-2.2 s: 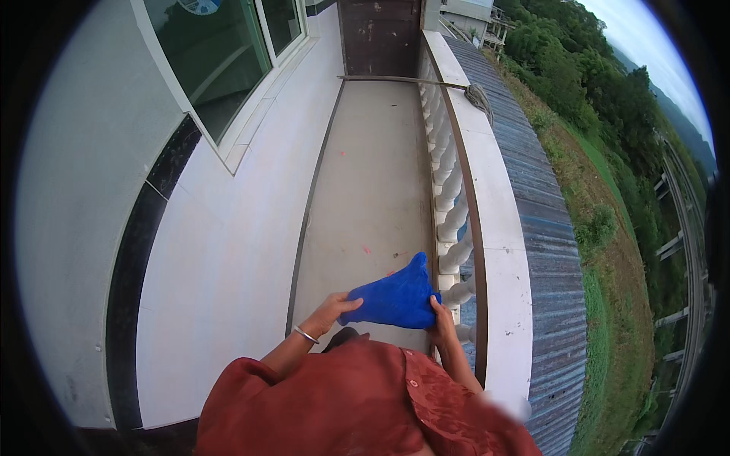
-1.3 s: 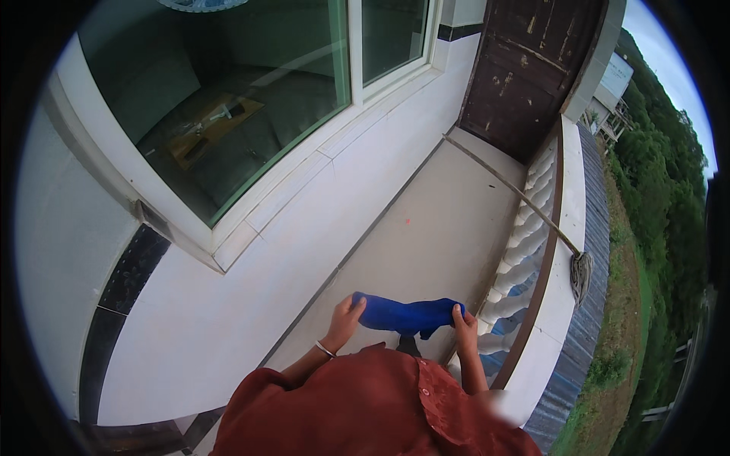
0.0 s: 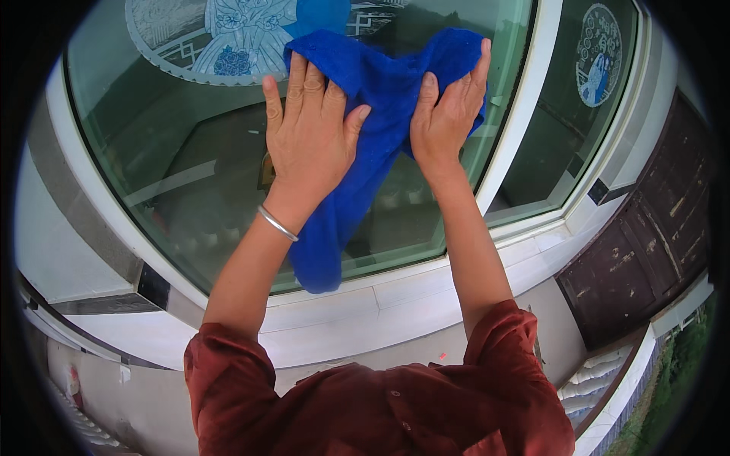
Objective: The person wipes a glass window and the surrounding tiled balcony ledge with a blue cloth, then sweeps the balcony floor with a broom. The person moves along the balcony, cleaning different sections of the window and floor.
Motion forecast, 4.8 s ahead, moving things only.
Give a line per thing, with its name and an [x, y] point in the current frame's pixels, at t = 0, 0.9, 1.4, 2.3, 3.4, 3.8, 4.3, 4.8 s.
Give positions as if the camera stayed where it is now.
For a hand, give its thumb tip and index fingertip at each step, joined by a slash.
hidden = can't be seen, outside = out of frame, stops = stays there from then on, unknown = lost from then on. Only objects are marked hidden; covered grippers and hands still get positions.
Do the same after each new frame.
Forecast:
blue cloth: [376, 114] [396, 194] [418, 207] [297, 210] [352, 302] [467, 315] [433, 356] [443, 336]
left hand: [363, 104]/[341, 66] [362, 197]/[355, 164] [405, 217]/[411, 196] [264, 198]/[238, 173] [393, 288]/[390, 278] [443, 314]/[442, 316] [446, 331]/[443, 332] [447, 325]/[448, 318]
right hand: [424, 76]/[466, 51] [432, 176]/[442, 152] [428, 203]/[439, 178] [286, 158]/[288, 119] [419, 277]/[412, 266] [495, 310]/[487, 314] [520, 311]/[513, 315] [439, 356]/[442, 315]

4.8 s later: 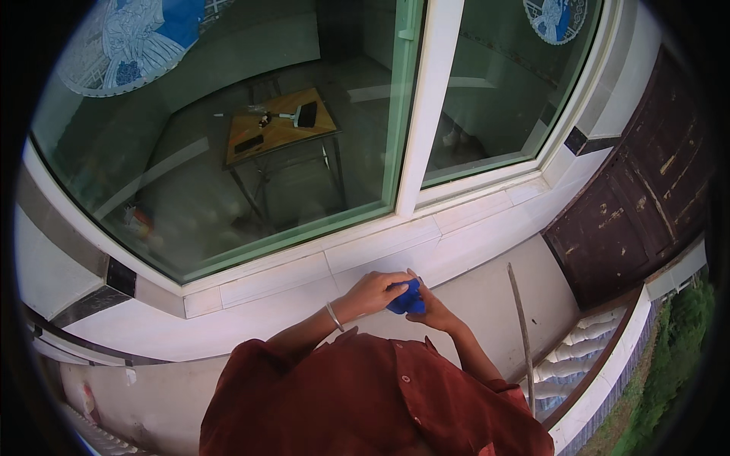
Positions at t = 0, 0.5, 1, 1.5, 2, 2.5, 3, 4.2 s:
blue cloth: [406, 299] [425, 304] [401, 271] [371, 311] [278, 296] [246, 298] [218, 238] [272, 111]
left hand: [406, 287]/[409, 280] [415, 304]/[413, 277] [371, 303]/[377, 290] [336, 307]/[334, 314] [196, 300]/[220, 285] [138, 296]/[144, 277] [105, 253]/[116, 246] [252, 124]/[234, 118]
right hand: [404, 320]/[407, 276] [436, 279]/[442, 272] [444, 307]/[449, 296] [421, 314]/[423, 313] [364, 280]/[349, 263] [342, 281]/[353, 274] [364, 162]/[347, 150] [280, 88]/[299, 46]

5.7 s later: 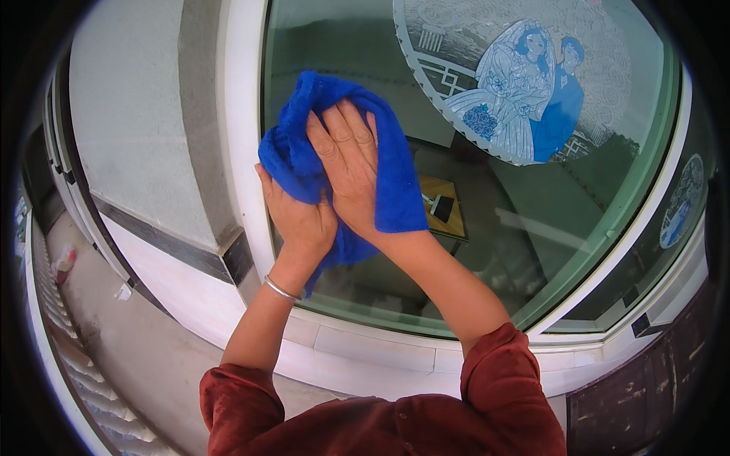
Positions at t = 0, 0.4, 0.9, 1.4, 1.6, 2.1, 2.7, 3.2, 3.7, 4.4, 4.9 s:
blue cloth: [325, 165] [382, 290] [429, 234] [382, 303] [342, 223] [294, 83] [333, 299] [367, 338] [453, 351] [517, 403] [457, 415]
left hand: [321, 184]/[314, 154] [378, 307]/[379, 284] [407, 244]/[408, 223] [368, 312]/[369, 291] [334, 248]/[324, 219] [295, 113]/[278, 93] [328, 320]/[327, 310] [371, 352]/[375, 343] [453, 363]/[455, 359] [499, 383]/[499, 391] [435, 413]/[422, 410]
right hand: [331, 159]/[311, 117] [391, 295]/[380, 280] [448, 243]/[445, 221] [399, 308]/[384, 295] [361, 230]/[338, 195] [302, 14]/outside [324, 301]/[305, 287] [382, 335]/[367, 325] [472, 347]/[465, 338] [549, 414]/[557, 390] outside

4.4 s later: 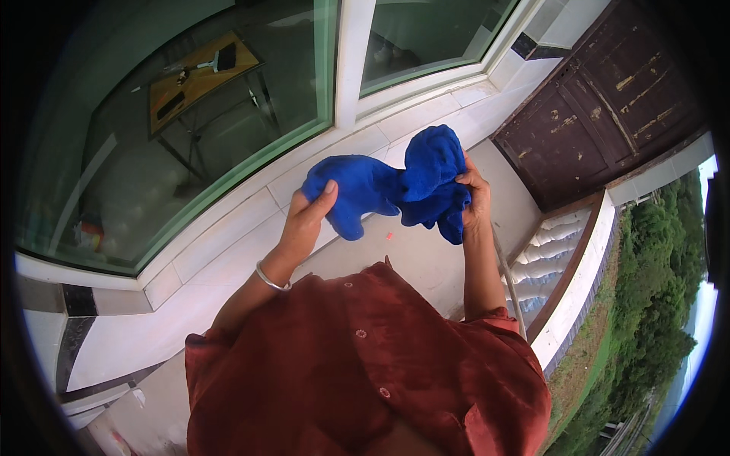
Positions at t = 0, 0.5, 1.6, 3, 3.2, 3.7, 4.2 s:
blue cloth: [394, 186] [367, 225] [198, 190] [341, 159] [349, 190] [341, 235] [208, 267]
left hand: [333, 183]/[348, 190] [337, 242]/[327, 247] [191, 209]/[173, 191] [349, 152]/[347, 147] [358, 177]/[354, 174] [294, 228]/[303, 229] [187, 287]/[191, 274]
right hand: [455, 176]/[448, 143] [422, 258]/[426, 255] [215, 199]/[199, 196] [371, 171]/[365, 158] [383, 193]/[371, 178] [395, 213]/[384, 209] [194, 237]/[190, 230]

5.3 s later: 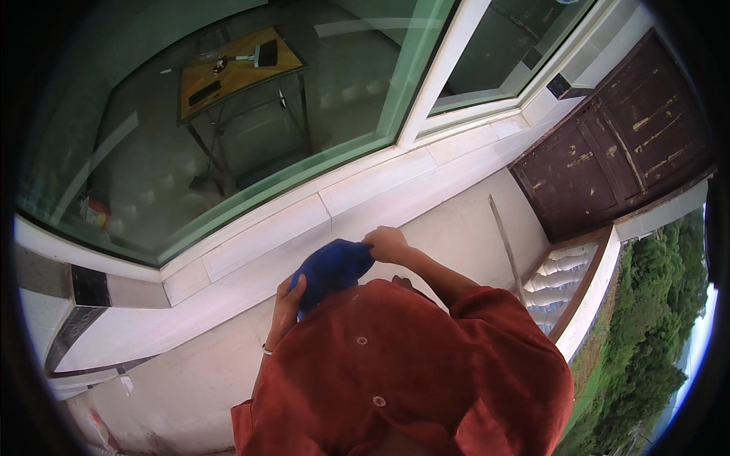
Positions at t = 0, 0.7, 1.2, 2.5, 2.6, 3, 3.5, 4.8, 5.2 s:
blue cloth: [333, 269] [475, 198] [470, 143] outside outside [478, 30] [485, 47] [491, 98] [530, 73]
left hand: [302, 274]/[315, 273] [444, 209]/[445, 208] [429, 191]/[427, 184] outside outside [488, 29]/[481, 12] [482, 40]/[479, 24] [493, 105]/[494, 100] [526, 64]/[532, 58]
right hand: [375, 250]/[370, 248] [504, 200]/[496, 187] [503, 141]/[496, 135] outside outside [477, 43]/[473, 29] [487, 55]/[488, 43] [493, 110]/[498, 96] [533, 73]/[544, 58]

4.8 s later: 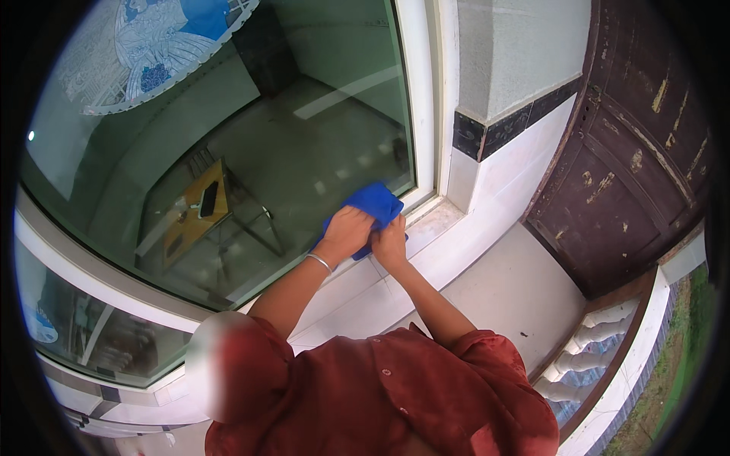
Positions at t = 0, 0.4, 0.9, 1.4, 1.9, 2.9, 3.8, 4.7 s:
blue cloth: [367, 213] [387, 155] [397, 198] [389, 233] [326, 269] [390, 324] [393, 281] [409, 266]
left hand: [369, 223]/[374, 213] [370, 146]/[375, 129] [392, 207]/[399, 198] [379, 244]/[380, 237] [320, 280]/[318, 270] [344, 317]/[347, 321] [336, 302]/[349, 308] [352, 295]/[365, 301]
right hand: [377, 227]/[379, 205] [404, 145]/[405, 109] [398, 204]/[403, 184] [406, 220]/[406, 203] [335, 273]/[325, 258] [428, 283]/[443, 286] [438, 202]/[445, 205] [455, 201]/[452, 206]

